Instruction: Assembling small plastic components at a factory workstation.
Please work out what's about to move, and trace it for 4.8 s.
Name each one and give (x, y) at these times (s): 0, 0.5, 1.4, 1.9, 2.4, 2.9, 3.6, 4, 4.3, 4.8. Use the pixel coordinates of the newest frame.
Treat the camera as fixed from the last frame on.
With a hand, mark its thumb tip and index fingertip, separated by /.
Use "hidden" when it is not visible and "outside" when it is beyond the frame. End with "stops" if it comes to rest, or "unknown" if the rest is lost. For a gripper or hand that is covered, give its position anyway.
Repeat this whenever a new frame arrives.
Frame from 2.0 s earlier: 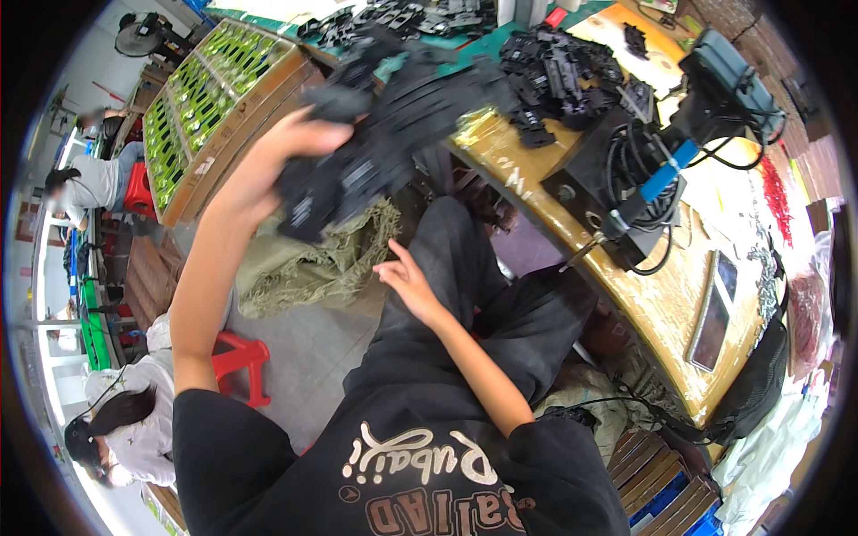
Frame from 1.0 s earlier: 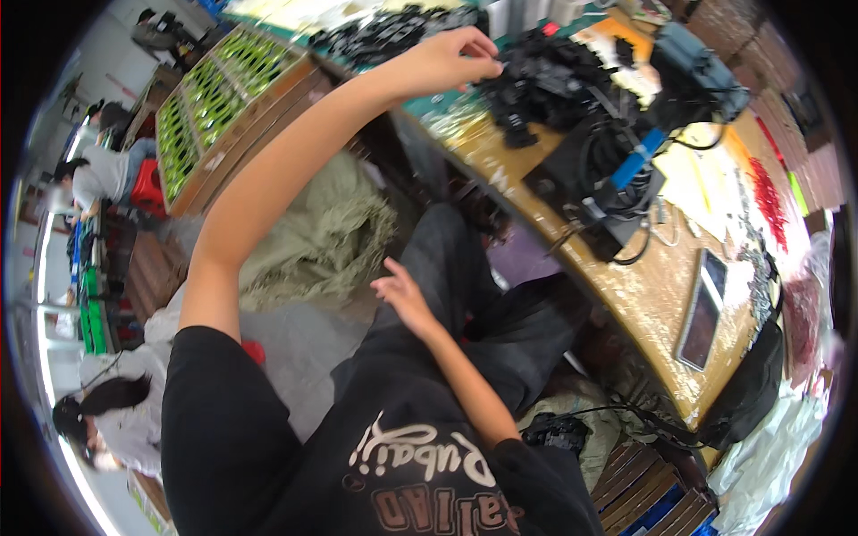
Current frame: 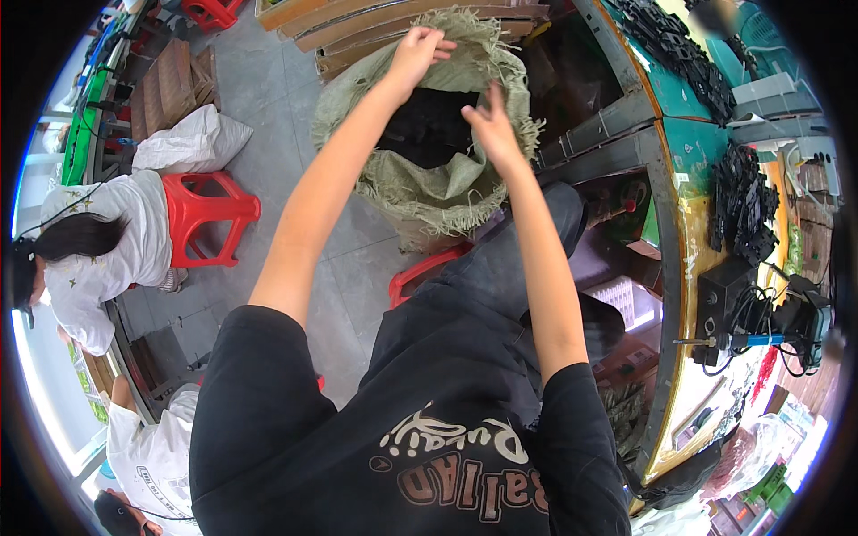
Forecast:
green woven sack: (422, 141) (430, 122) (444, 117) (439, 127) (442, 127) (444, 128) (448, 132) stops
bunch of black plastic parts: hidden hidden hidden hidden hidden hidden hidden (420, 163) (421, 143) (342, 186)
left hand: (442, 35)/(442, 41) (432, 79)/(431, 53) (492, 17)/outside (499, 33)/(504, 9) (500, 43)/(506, 21) (509, 38)/(517, 18) unknown
right hand: (466, 111)/(496, 84) (487, 161)/(512, 129) (581, 341)/(599, 325) (576, 347)/(594, 335) (582, 351)/(597, 339) (581, 356)/(593, 345) (588, 327)/(598, 313) (575, 317)/(583, 300) (577, 322)/(585, 306) (587, 323)/(593, 308)

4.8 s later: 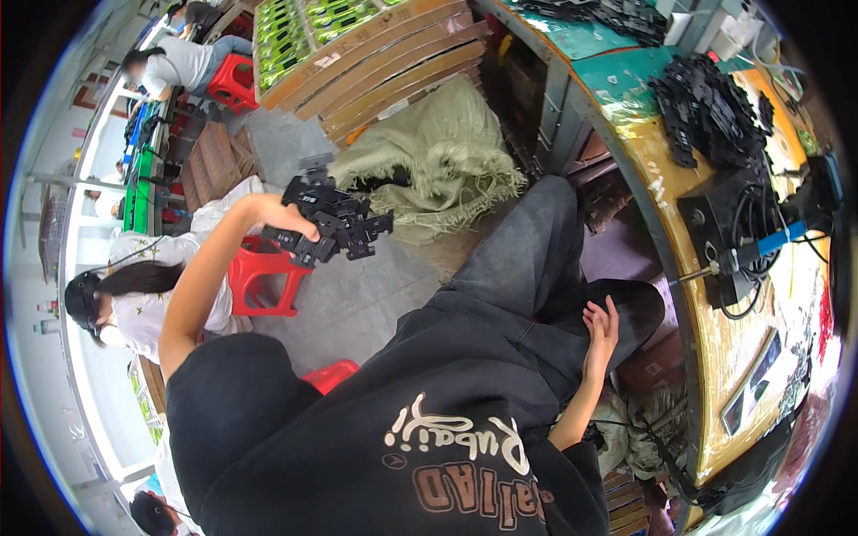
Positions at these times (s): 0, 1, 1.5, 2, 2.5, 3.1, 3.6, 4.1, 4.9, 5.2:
bunch of black plastic parts: (328, 217) (730, 84) (715, 86) (716, 95) hidden hidden hidden hidden hidden hidden
black plastic chassis: hidden hidden hidden (690, 39) (625, 50) (525, 331) (511, 302) (523, 311) (537, 328) (539, 329)
left hand: (314, 239)/(316, 235) (742, 82)/(724, 81) (705, 57)/(667, 35) (691, 18)/(672, 10) outside (550, 316)/(548, 328) (534, 288)/(534, 295) (543, 301)/(540, 315) (548, 329)/(557, 326) (547, 331)/(557, 327)
right hand: (600, 312)/(607, 297) (612, 358)/(621, 344) (620, 359)/(627, 344) (626, 383)/(639, 367) (648, 466)/(666, 457) (800, 366)/(805, 371) (786, 365)/(792, 365) (777, 379)/(779, 377) (776, 373)/(777, 376) (763, 358)/(771, 357)

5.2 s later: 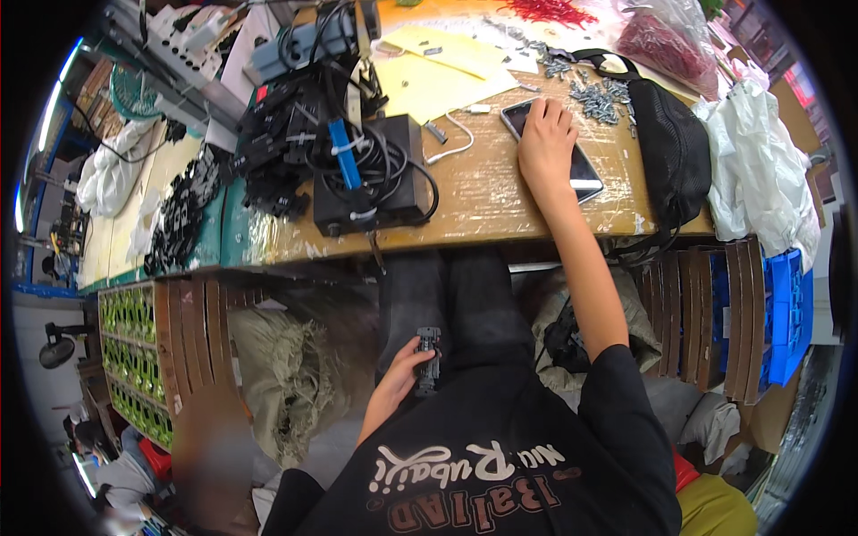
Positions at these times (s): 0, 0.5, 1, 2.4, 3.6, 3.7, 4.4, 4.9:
black plastic chassis: (428, 359) (427, 357) (444, 343) (444, 337) (445, 348) (445, 347) (441, 352) (407, 376)
small metal pin: hidden hidden (483, 297) (460, 312) (462, 325) (462, 325) (455, 326) (438, 342)
left hand: (431, 353)/(434, 340) (434, 355)/(429, 340) (463, 356)/(440, 331) (454, 348)/(446, 326) (446, 362)/(446, 335) (445, 362)/(446, 334) (443, 363)/(441, 337) (410, 356)/(442, 355)
right hand: (536, 125)/(538, 112) (540, 113)/(545, 105) (491, 296)/(486, 289) (471, 312)/(470, 306) (473, 324)/(472, 318) (473, 325)/(472, 318) (464, 324)/(460, 315) (446, 337)/(439, 330)

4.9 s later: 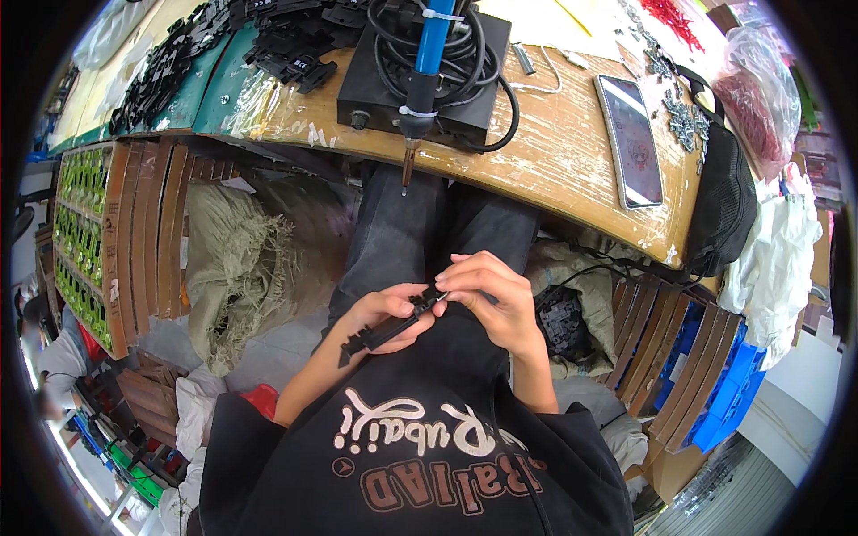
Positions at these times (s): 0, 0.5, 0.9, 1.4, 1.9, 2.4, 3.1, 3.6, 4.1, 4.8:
black plastic chassis: (391, 326) (395, 270) (406, 261) (401, 254) (401, 252) (416, 256) (559, 324) hidden hidden hidden
black plastic chassis: hidden hidden hidden hidden hidden hidden (254, 1) (208, 11) (156, 116) (311, 300)
left hand: (403, 303)/(438, 311) (406, 243)/(401, 225) (418, 236)/(415, 212) (413, 230)/(410, 208) (415, 226)/(408, 207) (427, 247)/(419, 225) (223, 7)/(220, 14) (183, 14)/(170, 18) (116, 160)/(120, 149) (294, 288)/(288, 263)
right hand: (451, 293)/(446, 283) (427, 301)/(417, 270) (427, 295)/(423, 264) (422, 287)/(419, 258) (423, 283)/(420, 254) (437, 279)/(430, 258) (564, 338)/(568, 330) (624, 324)/(632, 322) (673, 130)/(673, 118) (667, 122)/(669, 116)

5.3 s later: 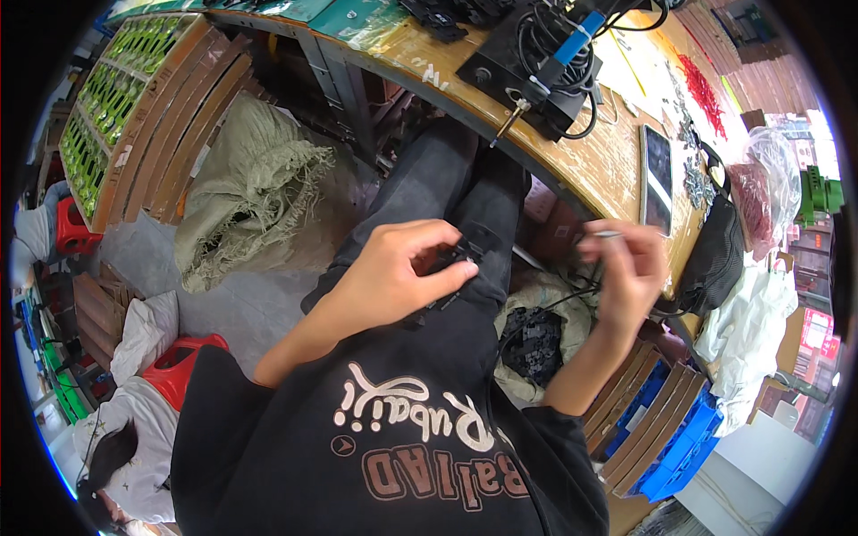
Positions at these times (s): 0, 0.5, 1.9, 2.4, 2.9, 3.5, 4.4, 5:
black plastic chassis: (442, 272) (479, 263) (502, 237) (501, 235) (501, 234) (497, 235) (441, 246) (457, 199)
small metal pin: (606, 234) (516, 254) (513, 242) (512, 240) (508, 238) (504, 237) (489, 227) hidden
left hand: (468, 272)/(455, 254) (501, 271)/(485, 260) (501, 250)/(490, 245) (496, 252)/(491, 240) (495, 251)/(491, 240) (494, 252)/(490, 241) (469, 219)/(477, 236) (485, 179)/(466, 176)
right hand: (606, 238)/(611, 230) (520, 259)/(526, 245) (513, 249)/(522, 237) (511, 246)/(521, 236) (510, 243)/(520, 233) (508, 239)/(517, 233) (490, 229)/(493, 212) (457, 244)/(460, 222)

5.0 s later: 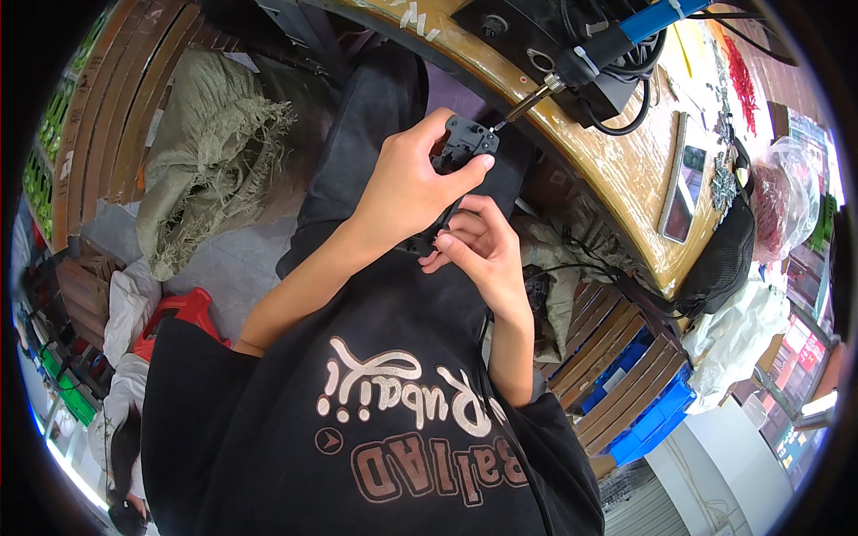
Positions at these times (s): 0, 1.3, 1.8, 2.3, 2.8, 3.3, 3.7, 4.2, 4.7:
black plastic chassis: (446, 181) (448, 174) (453, 173) (483, 206) (558, 315) (523, 311) hidden hidden hidden
left hand: (485, 160)/(460, 151) (490, 147)/(470, 134) (493, 145)/(472, 134) (493, 206)/(474, 170) outside unknown
right hand: (443, 238)/(448, 206) (444, 230)/(450, 196) (448, 229)/(455, 197) (463, 248)/(477, 234) (547, 314)/(551, 322) (540, 313)/(548, 318) (691, 288)/(699, 291) (720, 238)/(730, 230) (715, 218)/(722, 211)

